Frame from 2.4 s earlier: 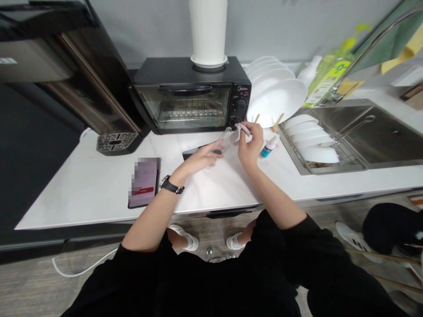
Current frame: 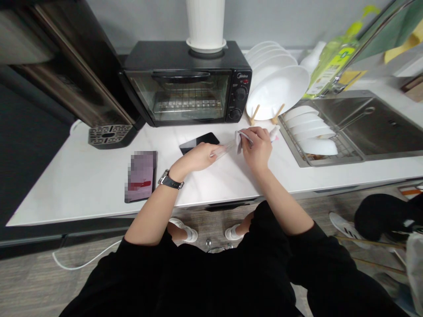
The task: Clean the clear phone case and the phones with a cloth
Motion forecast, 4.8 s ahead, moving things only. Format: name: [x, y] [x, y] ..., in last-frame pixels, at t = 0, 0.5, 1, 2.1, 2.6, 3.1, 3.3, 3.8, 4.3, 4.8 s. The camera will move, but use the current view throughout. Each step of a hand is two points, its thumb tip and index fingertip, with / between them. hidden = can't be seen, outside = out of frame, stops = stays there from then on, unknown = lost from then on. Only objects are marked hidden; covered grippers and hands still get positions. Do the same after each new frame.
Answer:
light grey cleaning cloth: [241, 140] [216, 154] [239, 140] [236, 139] [216, 151] [233, 142] [216, 154] [236, 138] [218, 153] [238, 140]
right hand: [243, 134]/[237, 133] [219, 153]/[210, 152] [240, 135]/[236, 133] [238, 136]/[233, 134] [222, 149]/[215, 147] [234, 139]/[229, 136] [219, 151]/[213, 148] [239, 136]/[233, 133] [222, 150]/[217, 149] [240, 136]/[236, 135]

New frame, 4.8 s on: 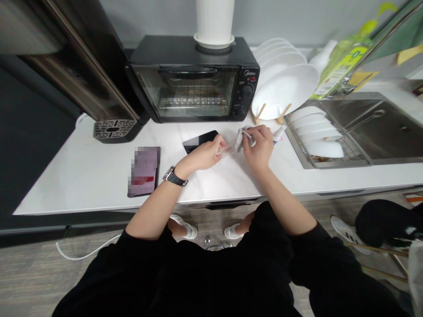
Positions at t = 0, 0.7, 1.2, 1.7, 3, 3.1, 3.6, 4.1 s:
clear phone case: [229, 148] [229, 144] [228, 148] [228, 146] [222, 146] [222, 143] [217, 153] [219, 126]
light grey cleaning cloth: [242, 138] [222, 151] [241, 139] [229, 146] [237, 136] [238, 132] [235, 133] [234, 111]
left hand: [220, 154]/[224, 147] [220, 155]/[221, 149] [218, 154]/[221, 147] [219, 155]/[222, 149] [216, 152]/[214, 146] [218, 152]/[214, 144] [219, 144]/[232, 143] [215, 136]/[225, 116]
right hand: [245, 134]/[241, 134] [226, 148]/[222, 147] [243, 136]/[239, 135] [233, 143]/[230, 143] [242, 133]/[237, 129] [244, 133]/[240, 124] [242, 132]/[233, 123] [241, 121]/[231, 110]

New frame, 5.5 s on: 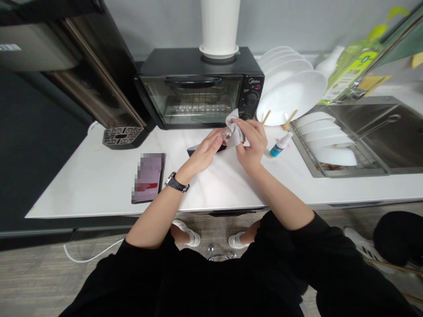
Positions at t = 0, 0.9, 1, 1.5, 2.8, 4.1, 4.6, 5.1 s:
light grey cleaning cloth: [235, 129] [234, 130] [231, 135] [236, 130] [232, 138] [236, 130] [232, 137] [237, 131]
left hand: [220, 137]/[234, 134] [220, 136]/[233, 138] [222, 137]/[234, 139] [217, 137]/[235, 137] [223, 138]/[231, 145] [218, 138]/[236, 134] [225, 139]/[235, 145] [220, 136]/[236, 138]
right hand: [239, 135]/[231, 121] [238, 136]/[230, 122] [237, 139]/[227, 125] [239, 137]/[231, 121] [234, 140]/[223, 128] [242, 136]/[233, 121] [238, 140]/[226, 128] [241, 135]/[233, 121]

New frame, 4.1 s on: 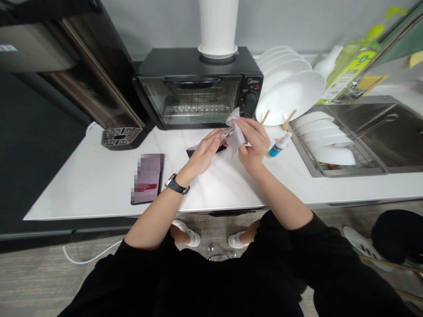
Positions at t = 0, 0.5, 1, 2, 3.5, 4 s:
clear phone case: [225, 136] [226, 137] [226, 136] [225, 136] [223, 139] [226, 150]
left hand: [217, 139]/[235, 135] [225, 139]/[234, 145] [219, 137]/[235, 138] [225, 142]/[234, 145] [208, 140]/[229, 121] [232, 162]/[239, 139]
right hand: [241, 136]/[232, 121] [237, 141]/[225, 129] [240, 135]/[232, 121] [238, 140]/[227, 128] [241, 134]/[235, 119] [237, 136]/[224, 126]

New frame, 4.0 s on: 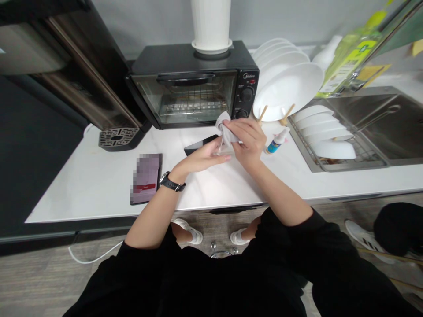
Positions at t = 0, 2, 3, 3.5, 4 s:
clear phone case: [223, 147] [216, 140] [218, 142] stops
light grey cleaning cloth: [225, 130] [212, 134] [215, 143] [231, 130] [213, 142]
left hand: [230, 159]/[236, 136] [214, 150]/[218, 150] [217, 151]/[219, 149] [221, 143]/[227, 135] [221, 150]/[218, 147]
right hand: [234, 132]/[221, 123] [212, 143]/[204, 142] [211, 139]/[207, 138] [235, 122]/[230, 120] [213, 138]/[208, 137]

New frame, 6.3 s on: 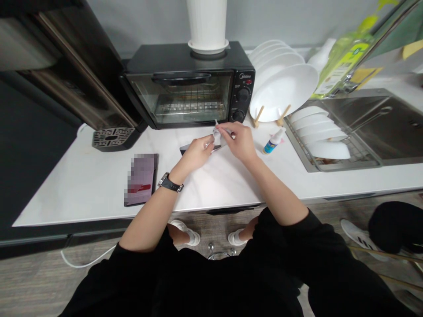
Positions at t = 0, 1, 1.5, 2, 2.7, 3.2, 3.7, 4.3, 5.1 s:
light grey cleaning cloth: [217, 133] [208, 141] [225, 130] [210, 137] [220, 129] [226, 128] [208, 139] [224, 127] [222, 129]
right hand: [218, 128]/[213, 129] [209, 139]/[201, 136] [229, 124]/[224, 120] [212, 135]/[206, 133] [223, 127]/[217, 124] [228, 122]/[223, 121] [210, 136]/[204, 135] [224, 123]/[220, 122] [223, 124]/[218, 123]

